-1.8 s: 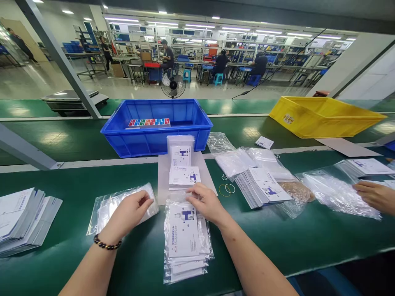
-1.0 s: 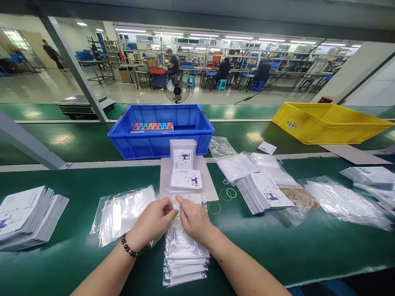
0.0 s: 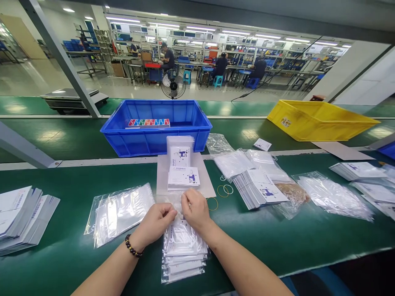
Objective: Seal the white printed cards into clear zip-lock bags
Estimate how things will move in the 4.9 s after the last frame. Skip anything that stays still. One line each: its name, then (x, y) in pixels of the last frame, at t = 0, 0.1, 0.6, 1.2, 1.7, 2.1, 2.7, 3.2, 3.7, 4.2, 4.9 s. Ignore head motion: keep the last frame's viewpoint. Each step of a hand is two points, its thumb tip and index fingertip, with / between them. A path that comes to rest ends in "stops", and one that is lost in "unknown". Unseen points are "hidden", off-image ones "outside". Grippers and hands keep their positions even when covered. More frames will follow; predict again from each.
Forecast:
clear zip-lock bag: (183, 230) (180, 228) (176, 232) (177, 234) (179, 231) (176, 235) (175, 236) (176, 241) (182, 227) (180, 227) hidden
white printed card: (183, 176) (183, 176) (183, 176) (183, 176) (191, 174) (176, 238) (175, 240) (176, 245) (182, 231) (180, 230) hidden
clear zip-lock bag: hidden hidden hidden hidden hidden hidden hidden (125, 212) (122, 210) (125, 210) (175, 229)
left hand: (176, 207)/(168, 219) (172, 201)/(165, 215) (165, 211)/(164, 214) (173, 213)/(168, 220) (174, 212)/(173, 218) (176, 207)/(175, 214) (175, 204)/(171, 209) (178, 207)/(175, 213) (146, 201)/(142, 202) (142, 208)/(143, 203) (171, 199)/(169, 211)
right hand: (181, 197)/(179, 203) (175, 202)/(173, 199) (179, 210)/(187, 217) (200, 178)/(205, 171) (205, 175)/(207, 171) (184, 208)/(184, 208) (182, 205)/(182, 204) (178, 208)/(180, 212) (188, 195)/(184, 192) (186, 195)/(182, 197) (177, 206)/(168, 195)

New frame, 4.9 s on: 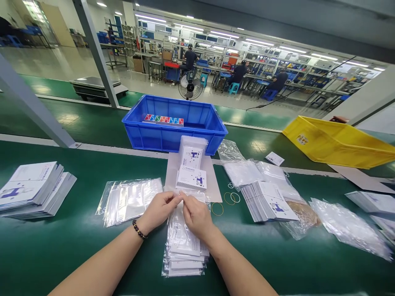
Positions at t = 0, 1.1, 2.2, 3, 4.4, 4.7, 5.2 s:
stack of bagged cards: (186, 252) (186, 252) (186, 252) (186, 252) (186, 252) (186, 252) (187, 244)
clear zip-lock bag: (184, 225) (190, 227) (187, 230) (186, 232) (185, 231) (183, 237) (187, 233)
white printed card: (192, 178) (192, 178) (198, 174) (183, 236) (183, 235) (181, 241) (186, 236)
left hand: (181, 196)/(178, 207) (179, 193)/(169, 205) (181, 214)/(181, 220) (186, 203)/(185, 198) (183, 200)/(180, 205) (187, 205)/(184, 211) (169, 248)/(174, 251)
right hand: (186, 204)/(177, 191) (178, 207)/(177, 201) (215, 177)/(213, 173) (193, 207)/(189, 205) (193, 204)/(194, 204) (189, 206)/(190, 210) (188, 208)/(186, 203)

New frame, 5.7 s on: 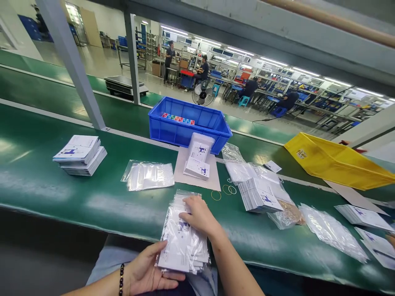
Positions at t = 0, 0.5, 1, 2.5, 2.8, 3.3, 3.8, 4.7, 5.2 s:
stack of bagged cards: (183, 236) (184, 251) (197, 216) (207, 211) (203, 211) (218, 164) (207, 146) (204, 145) (203, 144)
left hand: (168, 239)/(183, 256) (182, 254)/(186, 255) (190, 238)/(196, 224) (198, 210)/(194, 188) (201, 206)/(199, 195) (217, 161)/(215, 158) (211, 136)/(207, 136) (202, 140)/(201, 138) (200, 141)/(196, 132)
right hand: (181, 214)/(181, 202) (181, 214)/(182, 199) (203, 224)/(206, 196) (219, 235)/(225, 192) (197, 222)/(214, 194) (209, 175)/(209, 171) (204, 155)/(205, 150) (201, 154)/(204, 148) unknown

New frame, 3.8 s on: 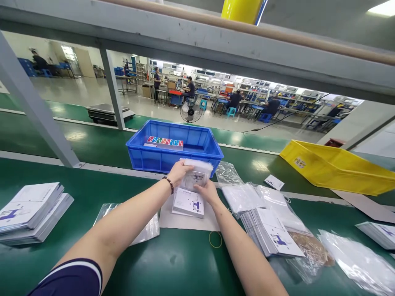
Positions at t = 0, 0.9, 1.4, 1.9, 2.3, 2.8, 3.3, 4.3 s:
clear zip-lock bag: (133, 224) (133, 224) (133, 224) (133, 224) (130, 222) (131, 218) (169, 241) (172, 250)
left hand: (197, 165)/(193, 164) (188, 168)/(188, 165) (188, 168)/(182, 158) (175, 155)/(174, 150) (147, 213)/(139, 224) (138, 232)/(137, 235) (181, 237)/(177, 246) (175, 225)/(169, 238)

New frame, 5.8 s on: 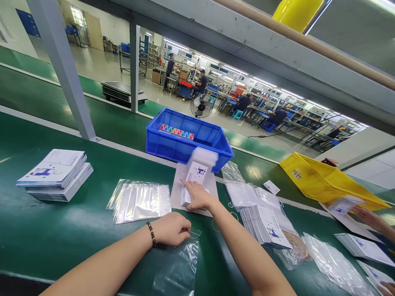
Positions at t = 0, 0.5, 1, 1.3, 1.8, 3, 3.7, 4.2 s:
clear zip-lock bag: (178, 261) (179, 263) (188, 260) (191, 251) (192, 249) (192, 253) stops
white printed card: (193, 195) (198, 196) (202, 205) (188, 254) stops
clear zip-lock bag: (142, 202) (142, 202) (142, 202) (142, 202) (142, 202) (158, 207) (186, 237) (183, 239)
left hand: (187, 234)/(186, 239) (189, 235)/(189, 240) (192, 228)/(191, 233) (196, 222)/(195, 228) (193, 218)/(189, 223) (172, 213)/(169, 220) (192, 215)/(187, 222) (187, 209)/(184, 218)
right hand: (188, 208)/(180, 179) (204, 204)/(204, 196) (217, 200)/(218, 197) (204, 222)/(202, 226) (199, 223)/(200, 222) (190, 216)/(186, 208) (194, 214)/(195, 226) (193, 216)/(190, 213)

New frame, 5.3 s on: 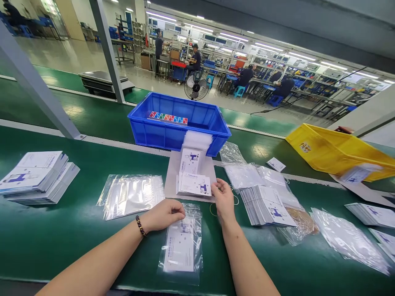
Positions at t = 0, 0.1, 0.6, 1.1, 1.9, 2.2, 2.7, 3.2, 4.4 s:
white printed card: (195, 184) (194, 185) (200, 200) (179, 244) stops
clear zip-lock bag: (134, 196) (134, 196) (134, 196) (134, 196) (134, 196) (134, 193) (177, 215) (180, 227) (171, 225)
left hand: (184, 215)/(184, 221) (185, 216)/(185, 222) (185, 213)/(184, 218) (189, 210)/(188, 206) (187, 210)/(187, 214) (155, 197)/(148, 202) (173, 207)/(171, 212) (185, 195)/(182, 205) (168, 195)/(164, 201)
right hand: (211, 185)/(215, 179) (207, 187)/(212, 180) (213, 188)/(213, 185) (190, 214)/(192, 218) (187, 210)/(191, 216) (191, 204)/(191, 202) (181, 210)/(178, 195) (187, 204)/(183, 200) (199, 196)/(194, 190)

